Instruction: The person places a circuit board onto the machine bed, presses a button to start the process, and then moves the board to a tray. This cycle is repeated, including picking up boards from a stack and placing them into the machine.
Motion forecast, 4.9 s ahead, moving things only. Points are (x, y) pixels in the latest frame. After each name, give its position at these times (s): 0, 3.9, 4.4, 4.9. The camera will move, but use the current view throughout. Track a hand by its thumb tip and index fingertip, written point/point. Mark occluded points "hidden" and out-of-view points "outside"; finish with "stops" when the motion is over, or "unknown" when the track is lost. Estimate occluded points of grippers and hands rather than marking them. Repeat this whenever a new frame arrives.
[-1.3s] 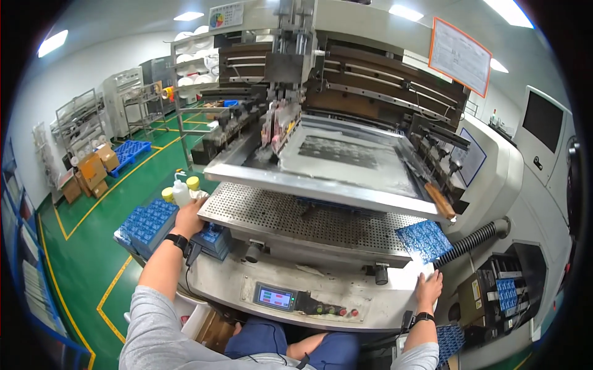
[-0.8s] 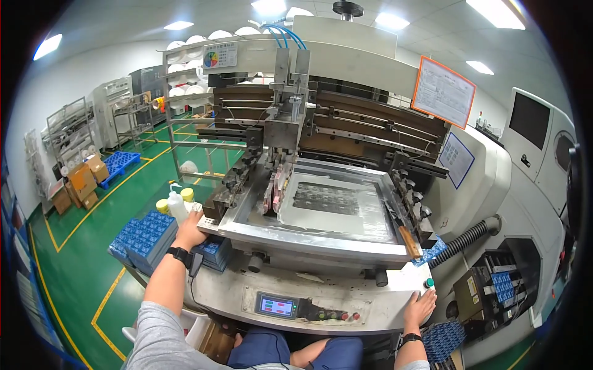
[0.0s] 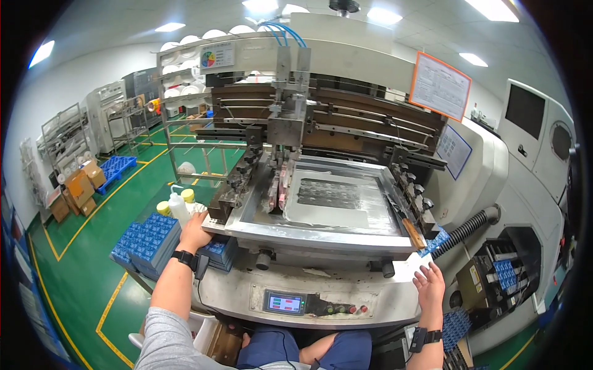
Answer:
blue circuit board: (435, 240) outside outside (458, 367)
right hand: (431, 270)/(430, 263) outside outside (485, 338)/(487, 339)

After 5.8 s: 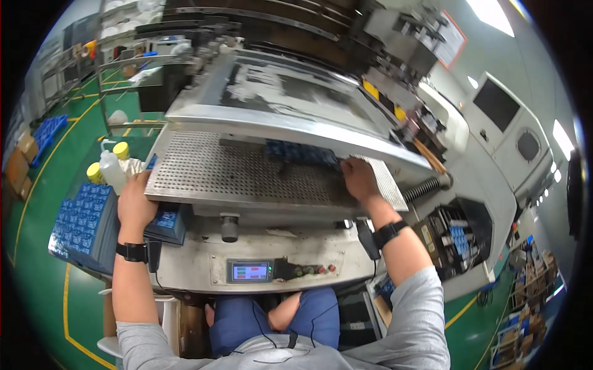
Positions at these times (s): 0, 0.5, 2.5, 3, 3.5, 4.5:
blue circuit board: (302, 154) (302, 154) (302, 154) (302, 154) (302, 154) (385, 202)
right hand: (345, 164)/(347, 166) (344, 168)/(347, 170) (352, 168)/(354, 168) (345, 166)/(347, 167) (337, 161)/(340, 163) (416, 207)/(413, 209)

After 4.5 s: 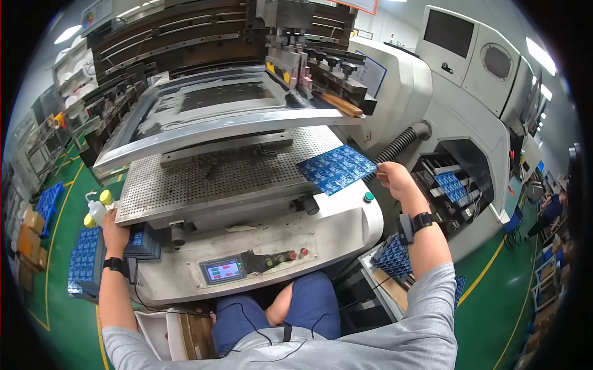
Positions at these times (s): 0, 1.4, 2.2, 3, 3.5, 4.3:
blue circuit board: (135, 237) (135, 237) (109, 206) (216, 147) (227, 154) (229, 150)
left hand: (125, 221)/(121, 209) (124, 225)/(114, 218) (113, 228)/(110, 225) (173, 148)/(175, 148) (197, 166)/(191, 161) (201, 170)/(198, 161)
right hand: (379, 163)/(376, 166) (254, 165)/(258, 150) (256, 163)/(262, 146) (266, 161)/(269, 140) (264, 161)/(265, 146) (263, 164)/(263, 150)

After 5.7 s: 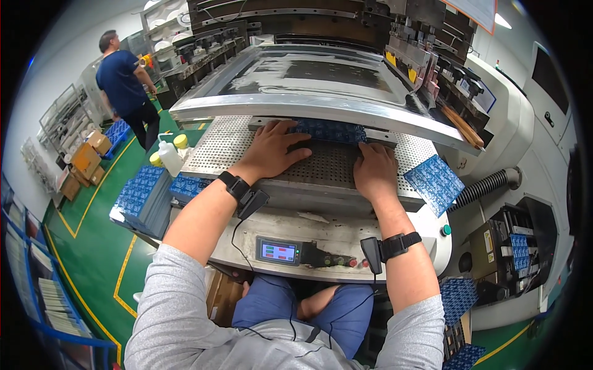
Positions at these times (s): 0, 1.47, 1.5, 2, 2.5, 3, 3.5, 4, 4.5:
blue circuit board: (434, 183) (434, 183) (434, 183) (434, 183) (434, 183) (459, 187) (502, 308) (478, 355) (477, 355)
left hand: (308, 154)/(306, 137) (191, 170)/(191, 160) (191, 170)/(192, 159) (188, 159)/(183, 149) (188, 157)/(181, 148) (185, 158)/(183, 148) (171, 153)/(173, 149) (167, 152)/(169, 148) (171, 149)/(173, 144)
right hand: (363, 158)/(364, 144) (432, 221)/(450, 218) (434, 220)/(451, 217) (438, 235)/(458, 234) (463, 201)/(451, 200) (461, 209)/(458, 210) (503, 327)/(500, 328) (480, 360)/(478, 363) (474, 363)/(473, 366)

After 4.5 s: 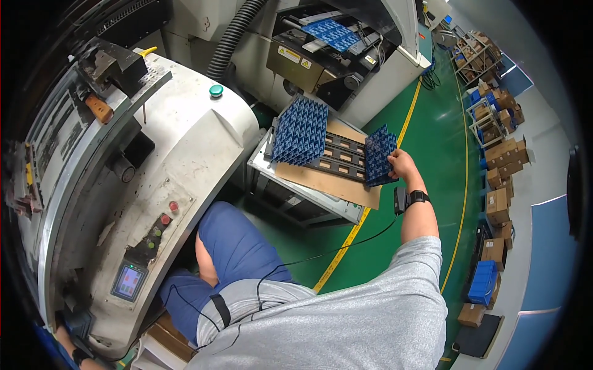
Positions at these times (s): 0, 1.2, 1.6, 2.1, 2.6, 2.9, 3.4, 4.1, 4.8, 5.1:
blue circuit board: (379, 156) (375, 160) (374, 161) (365, 172) stops
blue circuit board: (320, 132) (320, 132) (320, 132) (320, 132) (316, 134) (341, 125) (381, 73) (326, 41) stops
right hand: (388, 156)/(390, 158) (387, 161)/(389, 162) (385, 153)/(388, 153) (325, 139)/(326, 146) (327, 137)/(329, 147) (356, 129)/(357, 137) (395, 96)/(389, 102) (340, 57)/(336, 61) (344, 54)/(339, 54) (318, 53)/(314, 54)

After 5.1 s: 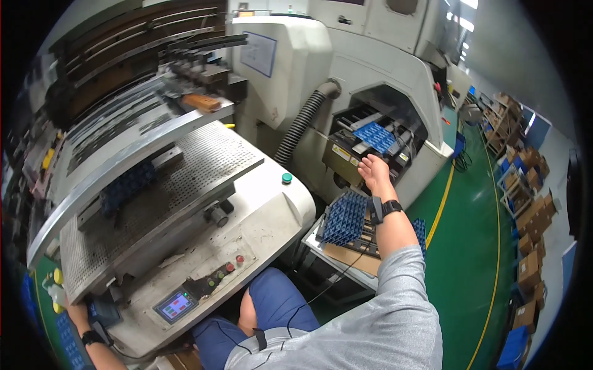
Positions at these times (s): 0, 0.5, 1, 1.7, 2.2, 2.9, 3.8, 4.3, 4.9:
blue circuit board: (128, 186) (128, 186) (137, 184) (215, 157) (252, 152) (248, 157) (243, 158) stops
blue circuit board: hidden (98, 305) (98, 305) (98, 305) (98, 305) (98, 305) (68, 288) (60, 254) (139, 181)
left hand: (77, 292)/(71, 284) (85, 290)/(76, 280) (86, 289)/(78, 280) (85, 289)/(78, 279) (84, 286)/(77, 278) (86, 289)/(77, 282) (87, 308)/(81, 307) (51, 270)/(52, 268) (112, 187)/(110, 183)
right hand: (371, 155)/(367, 155) (234, 148)/(235, 146) (175, 166)/(182, 163) (264, 138)/(264, 144) (292, 137)/(291, 143) (287, 151)/(288, 142) (169, 182)/(164, 168) (172, 179)/(171, 162) (171, 181)/(173, 162)

